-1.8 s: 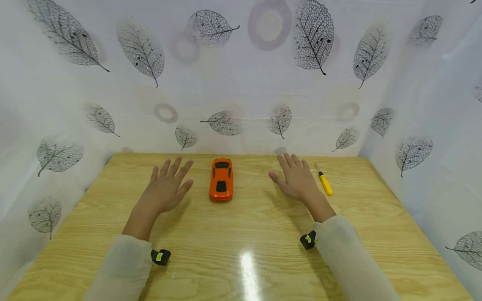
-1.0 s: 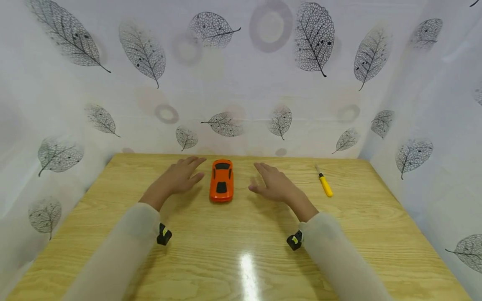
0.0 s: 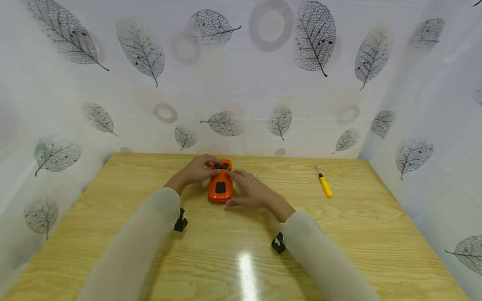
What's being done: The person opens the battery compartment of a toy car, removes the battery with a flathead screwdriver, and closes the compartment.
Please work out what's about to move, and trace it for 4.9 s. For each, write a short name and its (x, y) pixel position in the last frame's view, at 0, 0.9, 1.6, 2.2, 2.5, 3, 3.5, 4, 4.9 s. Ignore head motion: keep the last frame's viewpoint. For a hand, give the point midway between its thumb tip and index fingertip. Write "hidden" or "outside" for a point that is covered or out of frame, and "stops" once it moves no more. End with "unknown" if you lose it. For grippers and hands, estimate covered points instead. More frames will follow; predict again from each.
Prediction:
orange toy car: (221, 181) (221, 181) (225, 183) (224, 183) (223, 184) (226, 184) (228, 186) (228, 186) (232, 188)
left hand: (222, 169) (221, 171) (220, 172) (220, 174) (220, 174) (220, 176) (220, 179) (218, 179) (220, 189)
right hand: (225, 188) (223, 189) (228, 189) (221, 192) (219, 192) (227, 192) (234, 191) (242, 192) (252, 183)

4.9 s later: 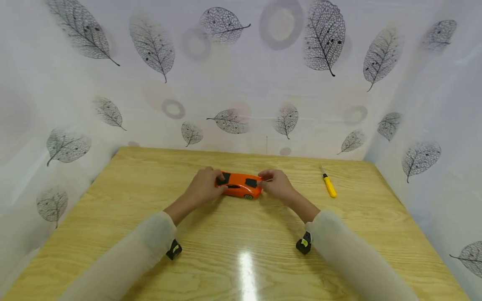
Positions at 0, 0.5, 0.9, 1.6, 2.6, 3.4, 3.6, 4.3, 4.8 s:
right hand: (257, 181) (244, 192) (249, 192) (259, 190) (263, 187) (265, 183) stops

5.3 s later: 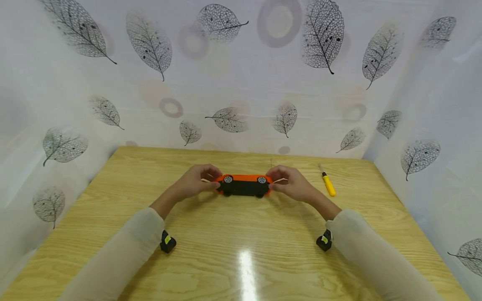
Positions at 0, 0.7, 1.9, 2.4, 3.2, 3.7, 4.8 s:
black battery cover: (245, 188) (242, 182) (238, 180) (238, 183) stops
left hand: (221, 181) (219, 173) (217, 170) (218, 173) (217, 174) (212, 181) (217, 173)
right hand: (267, 182) (267, 175) (263, 177) (262, 181) (263, 182) (257, 176) (247, 183)

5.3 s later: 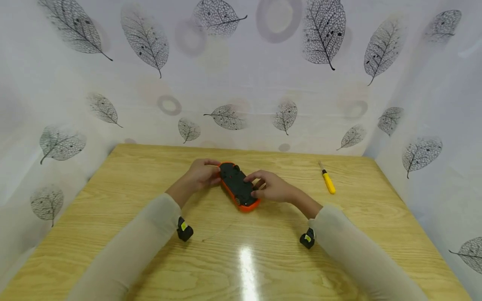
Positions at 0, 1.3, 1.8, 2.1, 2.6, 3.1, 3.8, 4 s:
orange toy car: (239, 186) (238, 186) (240, 187) (242, 186) (244, 186) (251, 188) (256, 188) (256, 188)
black battery cover: (239, 183) (238, 184) (240, 184) (241, 184) (244, 185) (251, 185) (256, 186) (256, 186)
left hand: (220, 166) (226, 181) (229, 180) (232, 179) (234, 179) (241, 180) (246, 180) (247, 180)
right hand: (247, 188) (244, 189) (244, 191) (245, 192) (249, 191) (255, 192) (262, 192) (263, 192)

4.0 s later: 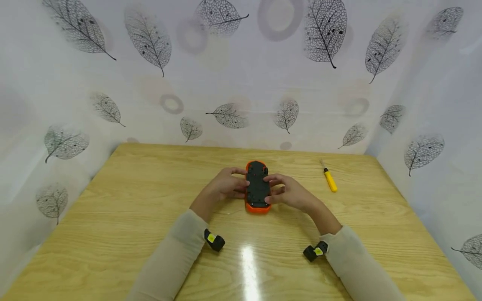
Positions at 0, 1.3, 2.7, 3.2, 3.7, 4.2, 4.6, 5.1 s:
right hand: (264, 190) (263, 176) (263, 181) (264, 180) (263, 180) (265, 176) (266, 174) (266, 170)

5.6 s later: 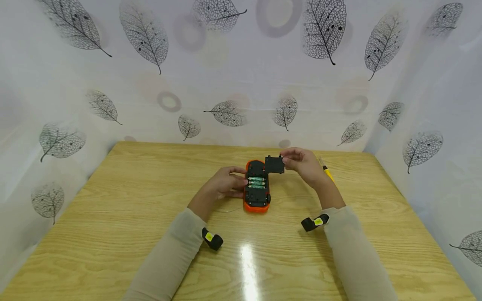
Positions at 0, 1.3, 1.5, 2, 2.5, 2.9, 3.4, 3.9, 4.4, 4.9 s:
black battery cover: (274, 165) (294, 168) (293, 168) stops
yellow-handled screwdriver: (328, 173) (328, 173) (328, 173) (328, 173) (328, 173) (328, 173) (328, 174) (326, 173) (321, 169) (307, 162)
right hand: (282, 158) (299, 161) (298, 162) (299, 164) (308, 156) (325, 160) (327, 171) (324, 174) (325, 170) (309, 162)

